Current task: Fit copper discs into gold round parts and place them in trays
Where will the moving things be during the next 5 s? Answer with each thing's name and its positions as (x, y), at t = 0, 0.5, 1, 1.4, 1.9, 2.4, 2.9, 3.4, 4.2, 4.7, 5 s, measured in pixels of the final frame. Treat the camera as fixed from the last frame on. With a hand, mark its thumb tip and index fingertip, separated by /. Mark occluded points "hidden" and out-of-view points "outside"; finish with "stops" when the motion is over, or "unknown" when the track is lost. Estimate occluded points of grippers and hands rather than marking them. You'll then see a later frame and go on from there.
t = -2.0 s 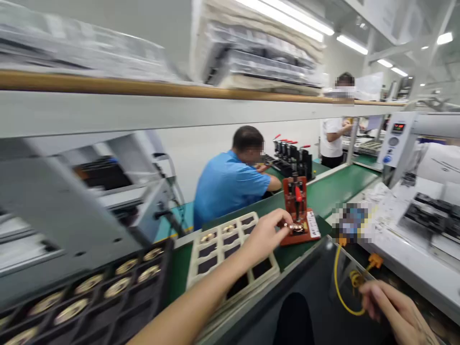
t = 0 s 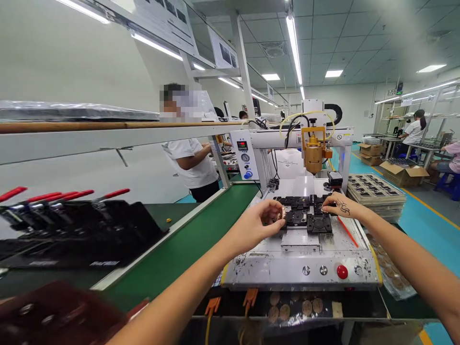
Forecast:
gold round watch case: (281, 214) (259, 288) (314, 331) outside (318, 333) (303, 337) outside outside outside outside outside
copper disc: hidden hidden hidden hidden (343, 339) (326, 326) outside outside outside outside outside
left hand: (286, 221)/(285, 213) (260, 297)/(263, 279) outside/(320, 331) outside/(319, 344) (319, 344)/(321, 327) outside/(304, 324) outside/(289, 342) outside outside outside outside
right hand: (322, 207)/(323, 206) (361, 262)/(371, 261) (333, 317)/(321, 314) (327, 323)/(317, 317) outside (324, 324)/(329, 325) (312, 344)/outside outside outside outside outside

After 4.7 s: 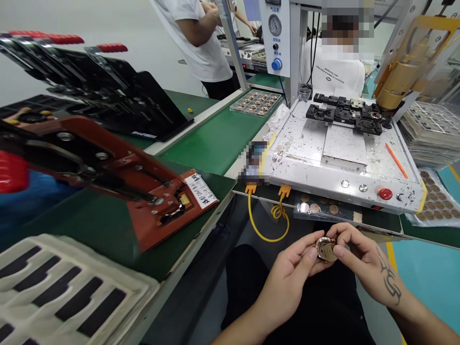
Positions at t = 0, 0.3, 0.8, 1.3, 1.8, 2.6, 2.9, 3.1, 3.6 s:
gold round watch case: (326, 249) (325, 251) (325, 250) (325, 250) (319, 243) (283, 248) (252, 223) (232, 210) (189, 202)
copper disc: (328, 250) (325, 252) (325, 252) (326, 253) (319, 243) (282, 249) (251, 224) (233, 210) (191, 200)
red-handled toggle press lever: (11, 172) (11, 172) (11, 172) (11, 172) (11, 172) (11, 172) (11, 172) outside (16, 173)
left hand: (320, 247)/(327, 232) (321, 251)/(327, 234) (322, 252)/(328, 234) (324, 255)/(329, 236) (314, 251)/(308, 220) (283, 253)/(285, 255) (43, 218)/(78, 214) outside (107, 202)/(105, 207)
right hand: (335, 246)/(341, 257) (330, 245)/(336, 258) (329, 246)/(334, 258) (329, 248)/(334, 260) (322, 246)/(317, 247) (290, 259)/(272, 245) (255, 233)/(242, 219) (230, 220)/(221, 201) (188, 209)/(185, 200)

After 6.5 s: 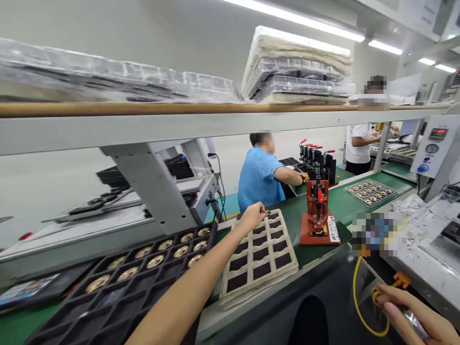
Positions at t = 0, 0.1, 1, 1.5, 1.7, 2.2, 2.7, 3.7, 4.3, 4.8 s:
gold round watch case: (264, 213) (290, 213) outside hidden outside outside outside outside stops
left hand: (275, 211)/(272, 209) (293, 215)/(290, 215) outside outside outside outside outside outside outside outside

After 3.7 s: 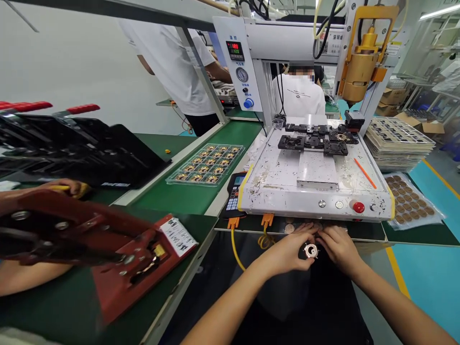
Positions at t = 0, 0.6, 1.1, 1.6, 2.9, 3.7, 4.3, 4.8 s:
gold round watch case: (311, 251) (316, 240) (311, 246) (307, 257) (309, 270) (303, 261) (285, 273) (245, 292)
copper disc: hidden (345, 242) (332, 240) (326, 258) (310, 273) (302, 260) (283, 273) (241, 297)
left hand: (311, 263)/(317, 250) (317, 246)/(320, 237) (319, 256)/(310, 239) (302, 257)/(308, 243) (304, 273)/(311, 254) (298, 271)/(293, 247) (284, 281)/(286, 282) (226, 316)/(231, 299)
right hand: (322, 240)/(315, 238) (349, 242)/(346, 244) (334, 236)/(333, 238) (326, 249)/(331, 261) (312, 264)/(321, 275) (302, 263)/(306, 266) (285, 280)/(284, 271) (259, 293)/(231, 289)

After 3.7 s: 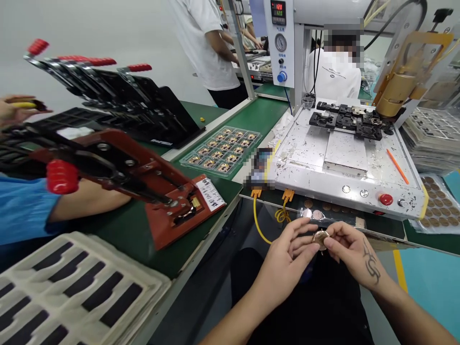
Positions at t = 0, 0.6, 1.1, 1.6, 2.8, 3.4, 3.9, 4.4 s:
gold round watch case: (321, 238) (306, 243) (280, 242) (246, 206) hidden (176, 222) stops
gold round watch case: (186, 214) (186, 214) (186, 214) (186, 214) (1, 286) outside (108, 303) (124, 310)
copper disc: hidden hidden hidden (114, 240) outside outside (73, 326) (105, 323)
copper disc: (321, 237) (303, 243) (267, 252) (230, 214) hidden hidden hidden hidden
red-handled toggle press lever: (63, 177) (63, 177) (63, 177) outside outside outside (70, 184) (70, 184)
left hand: (317, 245)/(313, 223) (304, 250)/(305, 252) (256, 263)/(261, 251) unknown
right hand: (321, 239)/(324, 243) (304, 249)/(303, 243) (280, 255)/(259, 244) (230, 224)/(221, 208) unknown

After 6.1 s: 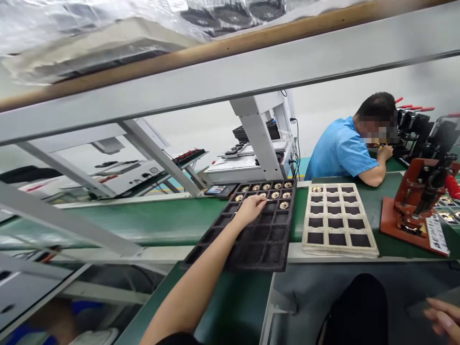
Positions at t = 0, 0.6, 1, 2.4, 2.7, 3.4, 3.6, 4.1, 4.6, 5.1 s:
gold round watch case: (317, 190) (315, 186) (378, 199) hidden hidden hidden hidden hidden hidden hidden
left hand: (273, 200)/(272, 196) (322, 183)/(320, 178) (370, 197)/(372, 199) unknown

